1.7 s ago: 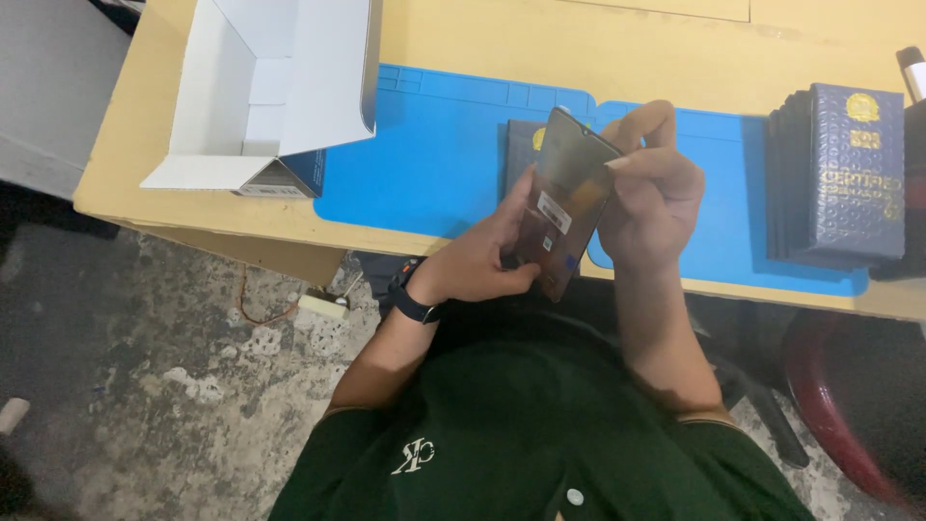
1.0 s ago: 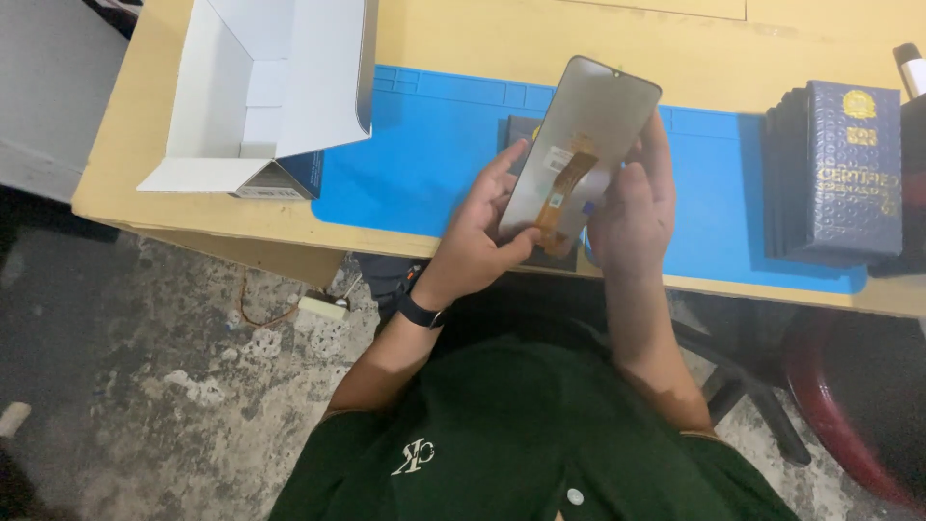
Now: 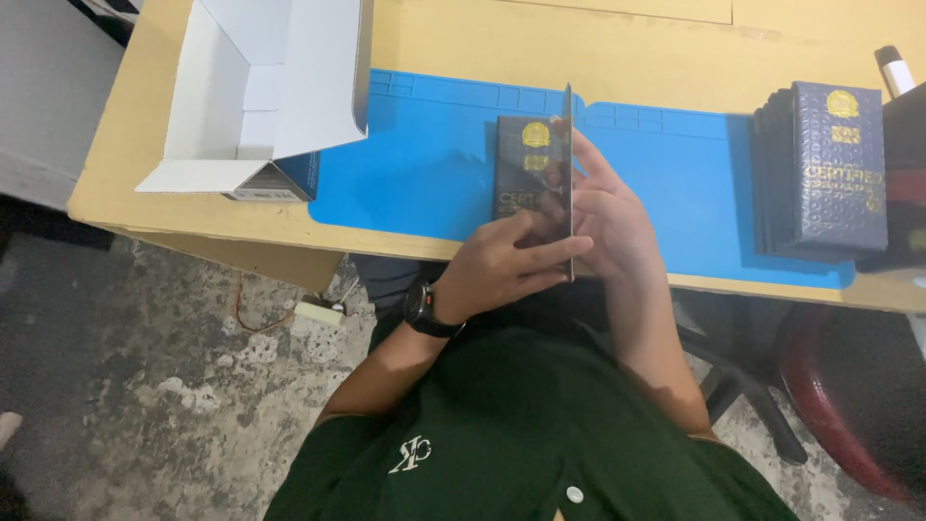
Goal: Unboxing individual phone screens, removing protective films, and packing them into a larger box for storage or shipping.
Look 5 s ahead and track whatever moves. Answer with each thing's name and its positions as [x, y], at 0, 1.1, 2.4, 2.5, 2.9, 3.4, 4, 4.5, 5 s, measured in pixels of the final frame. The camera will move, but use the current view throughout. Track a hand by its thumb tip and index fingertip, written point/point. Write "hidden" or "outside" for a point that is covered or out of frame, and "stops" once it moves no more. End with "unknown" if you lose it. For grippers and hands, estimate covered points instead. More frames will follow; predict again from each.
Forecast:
phone screen: [567, 181] [518, 242] [538, 200] [568, 166] [600, 155] [543, 114] [617, 163] [712, 197] [727, 197]
navy padded sleeve: [528, 181] [528, 181] [528, 181] [528, 181] [528, 181] [528, 181] [528, 181] [528, 187] [486, 212]
left hand: [563, 271]/[584, 237] [507, 248]/[507, 237] [536, 248]/[541, 232] [530, 245]/[545, 214] [537, 233]/[559, 226] [490, 194]/[489, 176] [552, 240]/[537, 202] [556, 262]/[562, 241] [390, 175]/[386, 142]
right hand: [570, 201]/[558, 125] [530, 247]/[508, 175] [543, 218]/[560, 130] [560, 192]/[603, 105] [593, 179]/[633, 114] [584, 187]/[588, 111] [618, 181]/[620, 146] [709, 209]/[719, 165] [727, 208]/[741, 163]

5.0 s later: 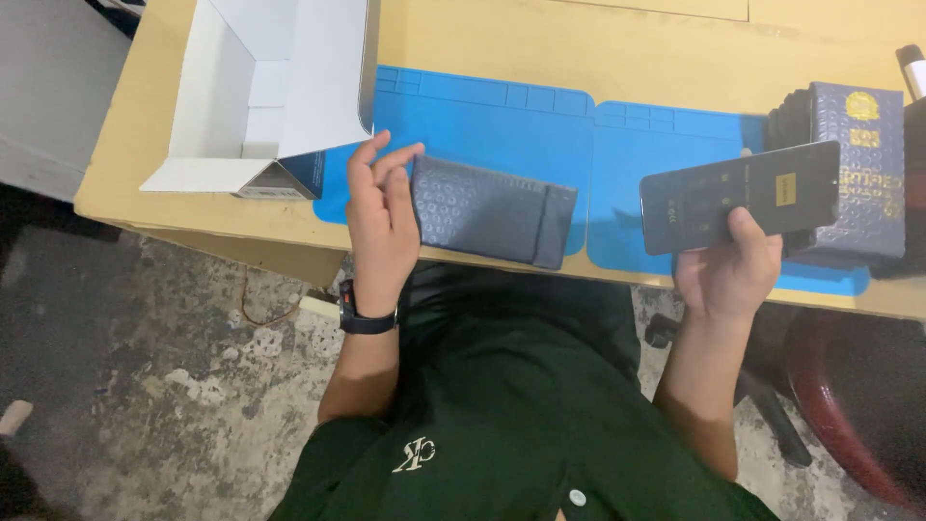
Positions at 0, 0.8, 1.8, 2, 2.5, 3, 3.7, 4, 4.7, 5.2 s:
phone screen: [739, 197] [732, 199] [722, 202] [721, 203] [720, 202] [709, 198] [664, 207] [661, 207] [665, 213] [634, 193]
navy padded sleeve: [492, 211] [478, 216] [484, 216] [483, 216] [485, 218] [488, 218] [483, 227] [479, 228] [517, 231] [519, 213]
left hand: [395, 171]/[390, 138] [522, 246]/[541, 237] [574, 255]/[544, 237] [567, 255]/[552, 243] [560, 250]/[575, 247] [584, 259]/[564, 202] [536, 275]/[540, 190] [527, 273]/[542, 185] [566, 276]/[584, 171] [573, 256]/[576, 150]
right hand: [740, 208]/[755, 161] [730, 213]/[735, 167] [718, 216]/[739, 169] [716, 216]/[732, 169] [715, 217]/[736, 167] [709, 212]/[724, 165] [658, 221]/[667, 191] [648, 236]/[659, 219] [694, 225]/[679, 204] [679, 256]/[745, 185]

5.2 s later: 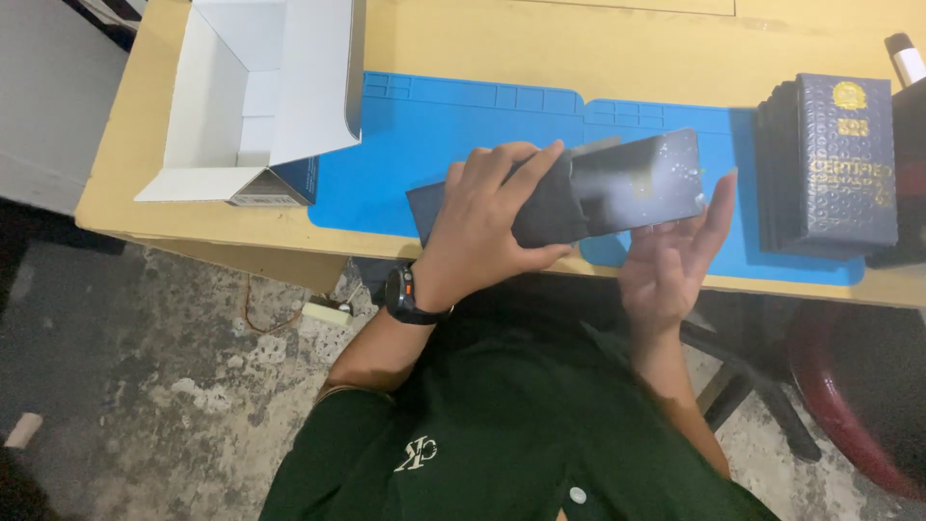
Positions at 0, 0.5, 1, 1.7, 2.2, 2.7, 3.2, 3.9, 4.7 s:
phone screen: [622, 187] [624, 190] [598, 199] [607, 202] hidden hidden hidden hidden hidden
navy padded sleeve: [499, 207] [500, 206] [515, 208] [524, 204] [538, 205] [531, 241] [526, 261] [530, 269] [530, 271]
left hand: [564, 252]/[562, 146] [565, 252]/[566, 147] [571, 253]/[579, 151] [565, 257]/[597, 143] [599, 254]/[600, 137] [539, 219]/[524, 142] [530, 224]/[547, 185] [537, 238]/[532, 223] [536, 245]/[524, 243]
right hand: [668, 248]/[730, 175] [648, 254]/[748, 192] [614, 253]/[618, 206] [616, 236]/[615, 204] [615, 238]/[649, 185] [603, 219]/[621, 151] [594, 216]/[582, 204] [581, 243]/[562, 241] [579, 250]/[564, 238]

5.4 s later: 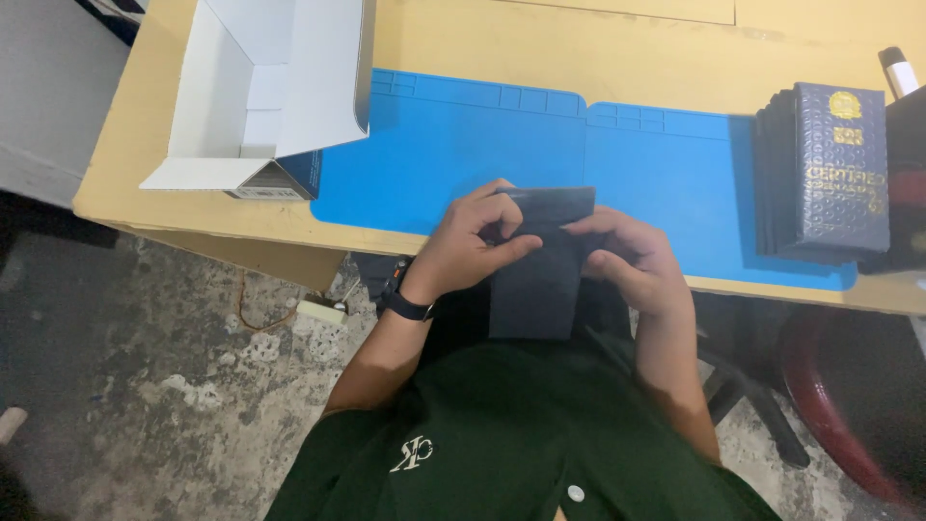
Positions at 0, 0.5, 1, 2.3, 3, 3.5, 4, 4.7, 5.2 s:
navy padded sleeve: [540, 263] [526, 248] [784, 175] [845, 157] hidden hidden hidden hidden hidden
stack of navy sleeves: [826, 172] [826, 172] [826, 172] [821, 174] [842, 92] [586, 140] [577, 136] stops
left hand: [540, 236]/[507, 239] [508, 226]/[457, 237] [549, 251]/[539, 244] [830, 231]/[787, 170] [694, 184]/[755, 117] [524, 214]/[506, 121] [544, 208]/[501, 112] [552, 210]/[505, 111] [552, 214]/[505, 114]
right hand: [591, 255]/[571, 232] [583, 303]/[504, 254] [751, 270]/[806, 164] [865, 202]/[863, 179] [732, 181]/[761, 114] [573, 205]/[589, 153] [563, 203]/[579, 150] [602, 234]/[659, 148] [602, 249]/[657, 160]

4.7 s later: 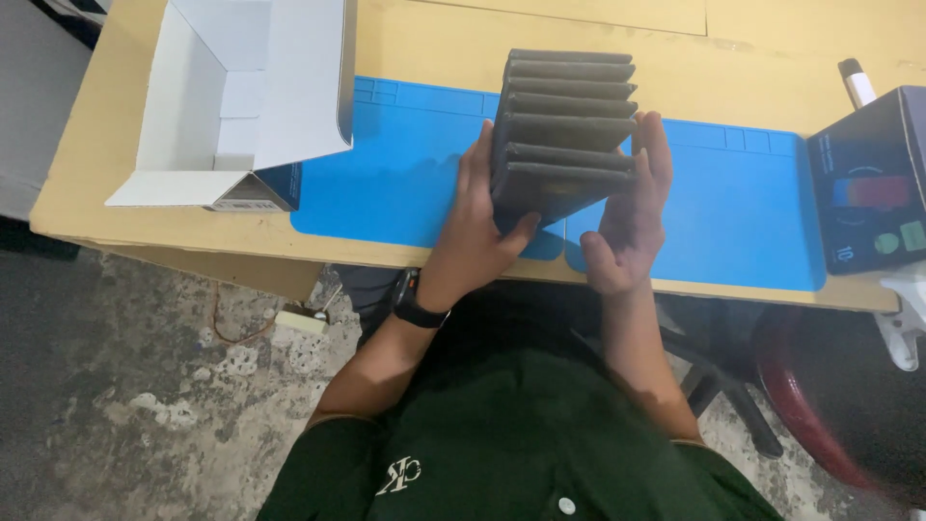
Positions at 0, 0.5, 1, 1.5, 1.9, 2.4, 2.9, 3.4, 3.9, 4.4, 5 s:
stack of navy sleeves: [563, 139] [561, 139] [561, 145] [563, 147] [564, 148] [564, 151] [564, 157] [558, 120] [565, 115] [561, 122] [786, 212]
open box with white interior: [242, 119] [242, 119] [242, 119] [242, 119] [242, 119] [242, 119] [242, 119] [242, 119] [242, 119] [236, 99] [450, 117]
left hand: [537, 213]/[488, 115] [536, 218]/[488, 119] [537, 218]/[489, 119] [536, 221]/[488, 123] [535, 221]/[489, 122] [535, 222]/[489, 121] [533, 214]/[484, 125] [541, 206]/[482, 120] [144, 226]/[89, 203] [216, 178]/[199, 164] [549, 153]/[559, 161]
right hand: [587, 237]/[641, 153] [588, 252]/[641, 164] [601, 267]/[663, 166] [598, 261]/[669, 155] [582, 235]/[666, 133] [582, 229]/[665, 131] [539, 218]/[560, 164] [534, 198]/[531, 141] [544, 181]/[545, 130] [545, 178]/[551, 133] [657, 197]/[681, 138]

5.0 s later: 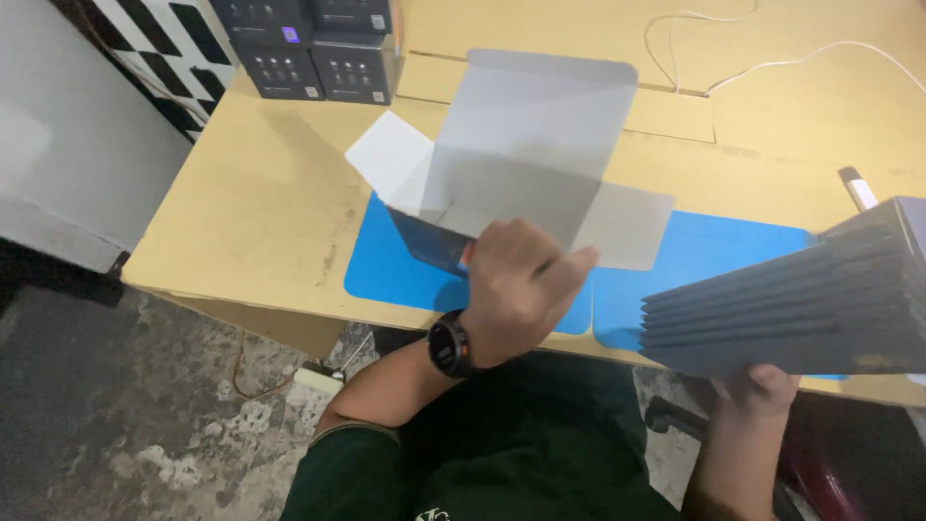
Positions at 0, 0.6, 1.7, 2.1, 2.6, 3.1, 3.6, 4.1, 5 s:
stack of navy sleeves: [803, 307] [829, 303] [865, 383] [814, 327] [756, 300] [733, 318] [585, 278] [556, 251] [579, 239]
open box with white interior: [499, 210] [595, 237] [580, 261] [683, 285] [668, 266] [675, 274] [603, 266] [578, 250] [570, 249]
left hand: [588, 247]/[596, 254] [690, 341]/[709, 291] [491, 235]/[491, 181] [640, 285]/[653, 221] [674, 273]/[699, 208] [725, 292]/[731, 226] [549, 239]/[560, 245] [498, 246]/[502, 201] [512, 253]/[483, 188]
right hand: [680, 285]/[700, 233] [762, 317]/[771, 267] outside/[915, 345] [735, 364]/[810, 318] [702, 367]/[726, 310] [661, 380]/[711, 285] [576, 357]/[597, 239] [579, 302]/[561, 208] [648, 255]/[677, 213]

